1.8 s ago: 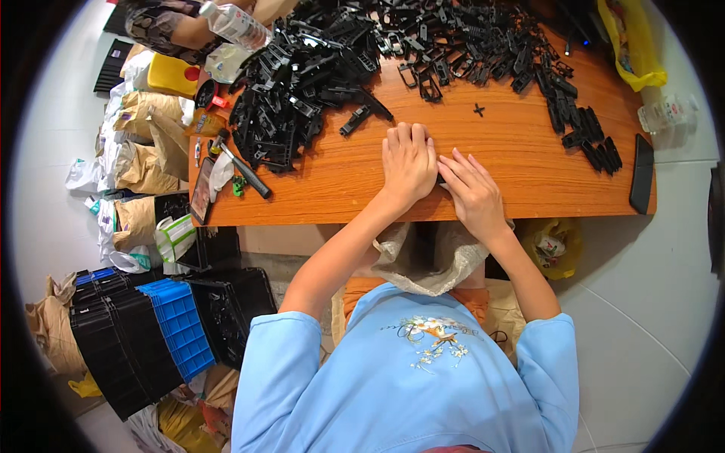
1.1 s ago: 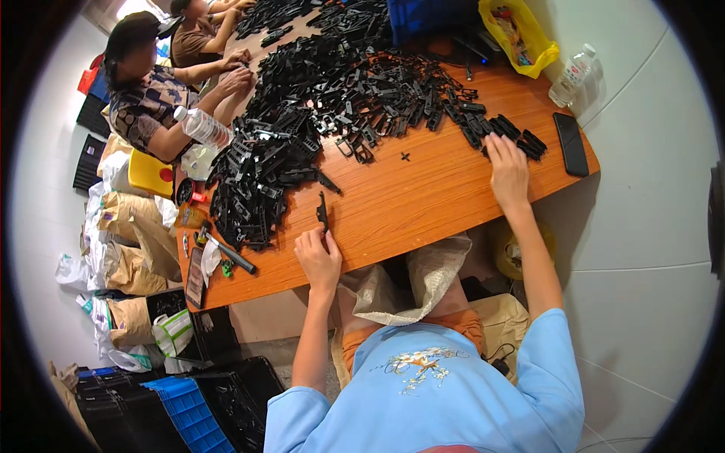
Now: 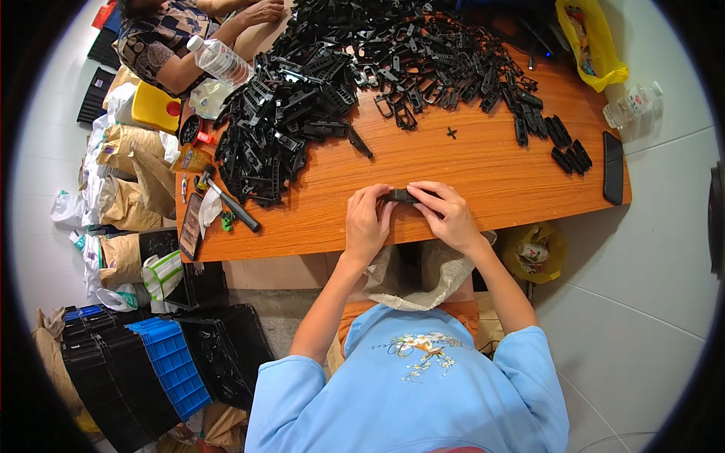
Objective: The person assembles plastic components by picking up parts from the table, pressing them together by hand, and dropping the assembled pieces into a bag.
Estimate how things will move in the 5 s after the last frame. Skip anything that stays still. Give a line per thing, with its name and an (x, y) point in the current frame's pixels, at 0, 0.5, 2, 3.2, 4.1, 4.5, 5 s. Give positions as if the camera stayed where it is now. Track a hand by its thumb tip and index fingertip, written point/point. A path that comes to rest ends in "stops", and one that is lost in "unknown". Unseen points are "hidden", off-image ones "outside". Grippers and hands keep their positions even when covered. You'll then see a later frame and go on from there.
long black plastic lever: (392, 197) (412, 199) (408, 205) (471, 175) hidden hidden hidden
black plastic cover: (404, 196) (422, 198) (413, 202) (469, 175) hidden hidden hidden
long black plastic lever: (359, 142) (359, 142) (359, 142) (359, 142) (365, 140) (374, 154) (398, 182)
black plastic cover: (562, 160) (562, 160) (562, 160) (562, 160) (562, 160) (562, 160) (532, 161)
left hand: (392, 203)/(387, 189) (393, 166)/(390, 152) (397, 175)/(398, 160) (396, 158)/(392, 154) (384, 138)/(355, 127) (371, 170)/(375, 154) (399, 203)/(389, 171)
right hand: (417, 206)/(410, 188) (426, 210)/(408, 192) (424, 213)/(413, 194) (477, 185)/(481, 170) (434, 263)/(433, 242) (491, 211)/(493, 197) (549, 156)/(549, 136)

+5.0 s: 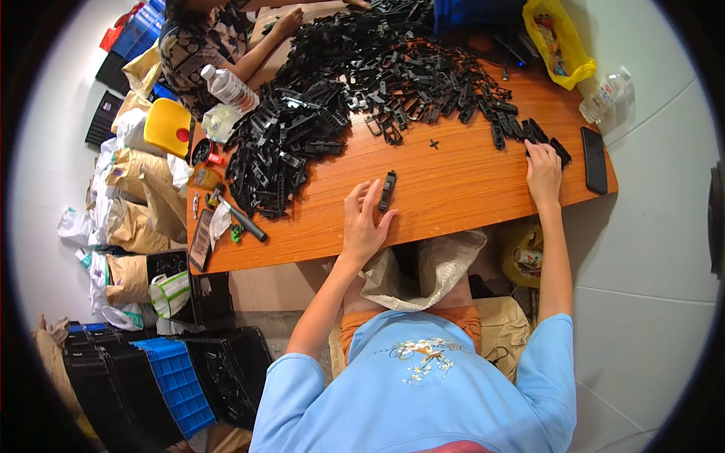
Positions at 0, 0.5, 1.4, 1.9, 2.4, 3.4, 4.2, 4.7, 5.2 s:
long black plastic lever: (387, 191) (397, 192) (393, 199) (396, 203) (405, 206) (399, 238) hidden hidden hidden
black plastic cover: (511, 165) (481, 170) (402, 198) (405, 201) (409, 207) (404, 238) hidden hidden hidden
long black plastic lever: hidden hidden hidden hidden hidden hidden hidden (382, 176) (410, 203)
black plastic cover: (553, 159) (553, 159) (553, 159) (553, 159) (553, 159) (553, 159) (523, 162) (505, 165) (494, 173)
black plastic cover: (561, 151) (561, 151) (561, 151) (561, 151) (561, 151) (561, 151) (528, 154) (507, 157) (501, 159)
left hand: (392, 213)/(380, 183) (401, 212)/(387, 193) (391, 209)/(386, 198) (390, 192)/(385, 175) (393, 181)/(385, 163) (361, 188)/(345, 170) (362, 181)/(332, 164) (381, 186)/(372, 179) (408, 214)/(395, 206)
right hand: (529, 158)/(527, 139) (483, 164)/(477, 154) (412, 205)/(405, 188) (416, 210)/(407, 195) (414, 213)/(406, 198) (421, 241)/(409, 229) (520, 156)/(540, 137) (506, 170)/(509, 151) (491, 179)/(498, 167)

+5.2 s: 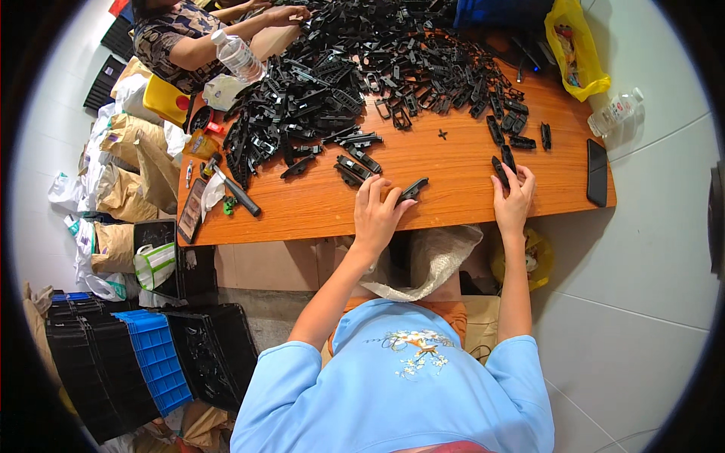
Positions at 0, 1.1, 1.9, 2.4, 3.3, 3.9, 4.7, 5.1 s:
black plastic cover: (500, 172) (411, 193) hidden hidden hidden hidden hidden hidden
black plastic cover: (509, 159) (508, 162) (508, 162) (508, 162) (508, 162) (501, 175) (403, 199) (419, 200)
long black plastic lever: (348, 176) (348, 176) (348, 176) (348, 176) (353, 181) (380, 202) (393, 198) (415, 199)
left hand: (409, 201)/(397, 192) (399, 204)/(394, 174) (424, 174)/(415, 149) (429, 174)/(422, 150) (348, 196)/(355, 177) (380, 210)/(378, 187) (393, 206)/(390, 175) (413, 165)/(403, 147)
right hand: (496, 177)/(504, 166) (420, 206)/(415, 183) (425, 209)/(419, 195) (428, 212)/(423, 194) (465, 196)/(474, 171) (509, 169)/(503, 160) (418, 209)/(411, 189) (422, 211)/(415, 194)

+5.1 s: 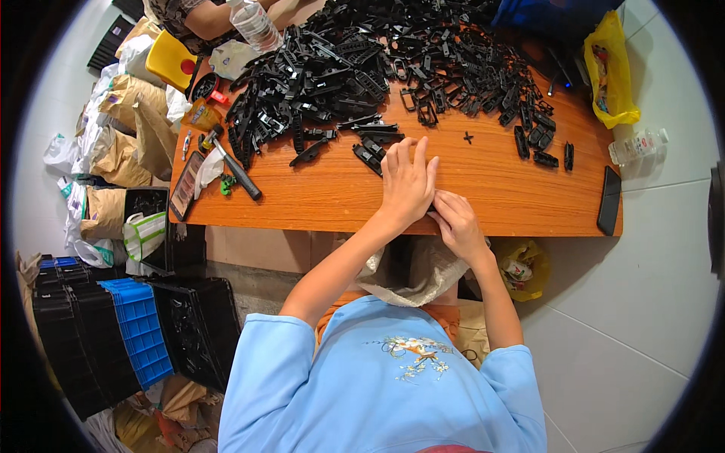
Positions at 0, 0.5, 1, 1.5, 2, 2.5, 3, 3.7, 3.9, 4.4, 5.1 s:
long black plastic lever: (368, 160) (368, 160) (368, 160) (368, 160) (368, 160) (382, 172) (396, 184) (404, 178) (393, 181) (406, 185) (410, 195)
black plastic cover: (521, 142) (521, 142) (521, 142) (521, 142) (521, 142) (521, 142) (515, 137) (443, 169) (401, 180) (410, 184) (413, 191)
left hand: (431, 166)/(424, 144) (423, 184)/(419, 161) (421, 183)/(421, 158) (420, 182)/(419, 160) (423, 181)/(422, 157) (355, 157)/(352, 134) (381, 189)/(379, 171) (387, 187)/(387, 166) (389, 191)/(388, 167) (398, 152)/(393, 137) (400, 162)/(397, 134)
right hand: (434, 214)/(430, 196) (433, 223)/(427, 210) (428, 221)/(424, 206) (429, 221)/(422, 208) (429, 218)/(425, 202) (416, 257)/(411, 240) (506, 146)/(520, 141) (459, 179)/(462, 160) (412, 190)/(409, 168) (415, 196)/(410, 175) (420, 201)/(409, 182)

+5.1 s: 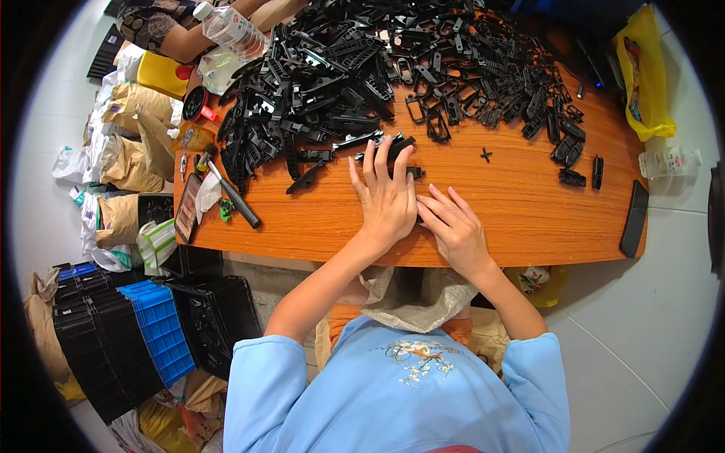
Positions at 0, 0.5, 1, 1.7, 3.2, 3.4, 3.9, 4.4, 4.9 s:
long black plastic lever: (419, 219) (411, 280) hidden hidden hidden hidden hidden hidden hidden
black plastic cover: (421, 219) (414, 283) hidden hidden hidden hidden hidden hidden hidden
long black plastic lever: (410, 172) (410, 172) (425, 210) (409, 211) hidden hidden hidden hidden (411, 289)
black plastic cover: (572, 178) (572, 178) (564, 173) (420, 207) hidden hidden hidden hidden (413, 285)
left hand: (409, 179)/(405, 148) (378, 183)/(375, 162) (405, 209)/(405, 195) (411, 212)/(409, 188) (427, 190)/(428, 175) (425, 187)/(429, 172) (424, 189)/(427, 172) (425, 189)/(425, 172) (392, 166)/(382, 152)
right hand: (431, 223)/(418, 204) (428, 275)/(416, 261) (568, 181)/(571, 160) (430, 217)/(430, 197) (439, 234)/(431, 218) (440, 230)/(429, 213) (439, 232)/(430, 212) (439, 229)/(430, 213) (424, 287)/(416, 274)

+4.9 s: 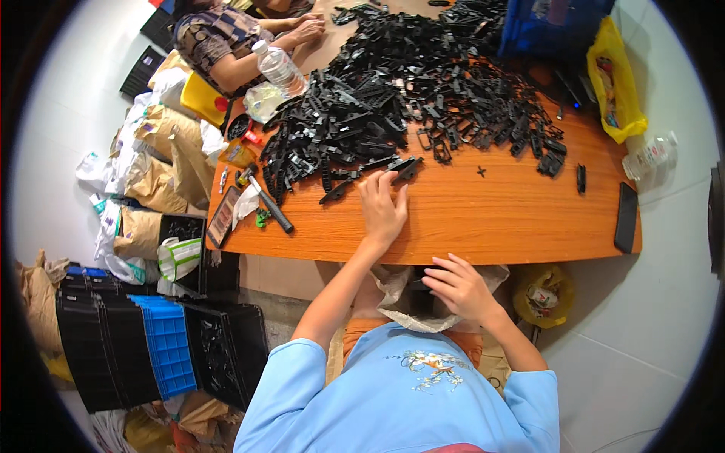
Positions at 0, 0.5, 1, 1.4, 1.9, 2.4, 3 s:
black plastic cover: (581, 179) (579, 180) (548, 190) (477, 197) (473, 207) (445, 217) (438, 215)
long black plastic lever: (407, 172) (437, 207) (437, 216) (437, 220) (434, 220) stops
left hand: (404, 188)/(395, 176) (419, 216)/(421, 204) (421, 224)/(424, 207) (425, 226)/(424, 196) (436, 247)/(431, 214) (429, 225)/(432, 193) (431, 226)/(434, 199)
right hand: (434, 292)/(426, 278) (567, 184)/(578, 176) (553, 188)/(557, 168) (475, 205)/(483, 194) (469, 214)/(474, 200) (452, 224)/(455, 207) (446, 227)/(443, 210)

